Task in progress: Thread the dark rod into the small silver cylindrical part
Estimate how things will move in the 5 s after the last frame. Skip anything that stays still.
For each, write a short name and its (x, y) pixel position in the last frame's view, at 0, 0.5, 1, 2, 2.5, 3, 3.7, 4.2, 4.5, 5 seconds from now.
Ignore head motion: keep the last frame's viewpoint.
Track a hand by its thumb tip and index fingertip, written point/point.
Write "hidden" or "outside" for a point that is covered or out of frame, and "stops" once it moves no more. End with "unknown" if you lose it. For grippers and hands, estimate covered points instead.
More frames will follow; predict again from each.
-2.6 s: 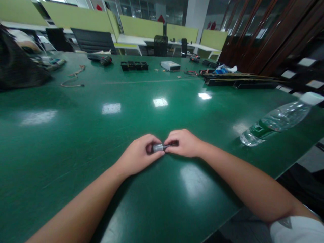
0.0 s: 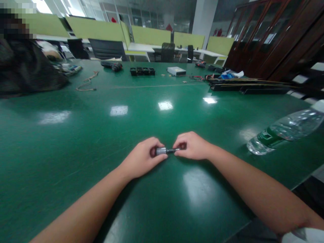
thin dark rod: (178, 149) (185, 146) (184, 145) (174, 150) (175, 150) (179, 150) (189, 144) (179, 148) (175, 149) (175, 151)
right hand: (176, 155)/(174, 152) (183, 153)/(182, 148) (180, 151)/(179, 148) (171, 155)/(167, 152) (172, 154)/(168, 152) (176, 155)/(174, 153) (188, 148)/(186, 147) (176, 154)/(174, 151) (170, 154)/(169, 152) (174, 155)/(170, 153)

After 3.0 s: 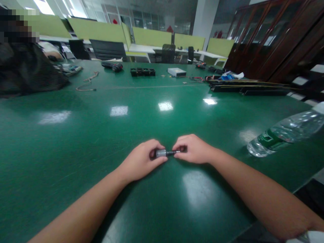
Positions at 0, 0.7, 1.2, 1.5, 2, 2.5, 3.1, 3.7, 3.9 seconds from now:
thin dark rod: (179, 151) (189, 145) (179, 149) (175, 151) (175, 152) (174, 152) (176, 152) (187, 147) (186, 148)
right hand: (176, 156)/(173, 154) (188, 150)/(186, 148) (175, 155)/(174, 152) (170, 155)/(168, 153) (174, 157)/(169, 154) (170, 157)/(167, 155) (173, 156)/(170, 155) (187, 152)/(184, 150) (186, 153)/(183, 150)

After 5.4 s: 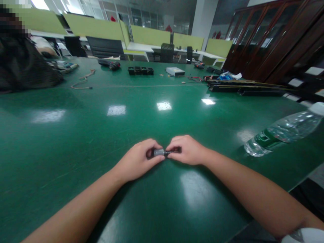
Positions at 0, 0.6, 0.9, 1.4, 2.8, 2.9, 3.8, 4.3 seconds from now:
thin dark rod: (173, 151) (176, 151) (178, 149) (184, 143) (171, 152) (171, 152) (172, 151) (174, 151)
right hand: (169, 156)/(166, 154) (173, 156)/(170, 153) (175, 154)/(173, 152) (183, 147)/(182, 145) (168, 156)/(165, 153) (169, 156)/(165, 154) (169, 156)/(166, 153) (172, 156)/(169, 153)

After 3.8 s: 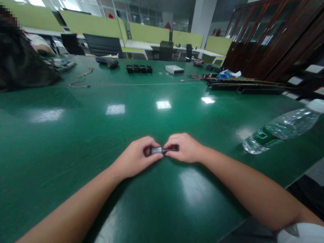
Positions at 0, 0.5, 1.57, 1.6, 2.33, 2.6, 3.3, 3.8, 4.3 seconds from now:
thin dark rod: (171, 149) (172, 149) (170, 150) (169, 150) (170, 149) (170, 150) (172, 150) (174, 149) (182, 144)
right hand: (167, 154)/(164, 152) (170, 154)/(167, 151) (167, 155)/(165, 151) (165, 155)/(164, 152) (168, 154)/(163, 151) (167, 154)/(163, 152) (169, 154)/(166, 152) (171, 155)/(170, 153) (181, 149)/(179, 147)

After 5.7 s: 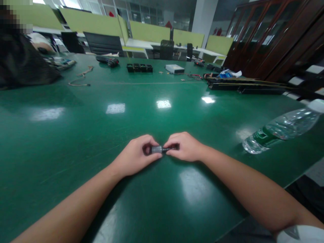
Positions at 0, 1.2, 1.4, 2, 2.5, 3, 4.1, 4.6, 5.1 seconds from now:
thin dark rod: (171, 148) (174, 148) (175, 147) (182, 143) (170, 147) (170, 148) (171, 148) (173, 148) (178, 145)
right hand: (168, 153)/(164, 151) (171, 154)/(169, 151) (172, 154)/(171, 151) (181, 150)/(178, 146) (164, 153)/(164, 150) (166, 154)/(163, 151) (167, 154)/(165, 151) (169, 154)/(167, 151) (176, 152)/(174, 149)

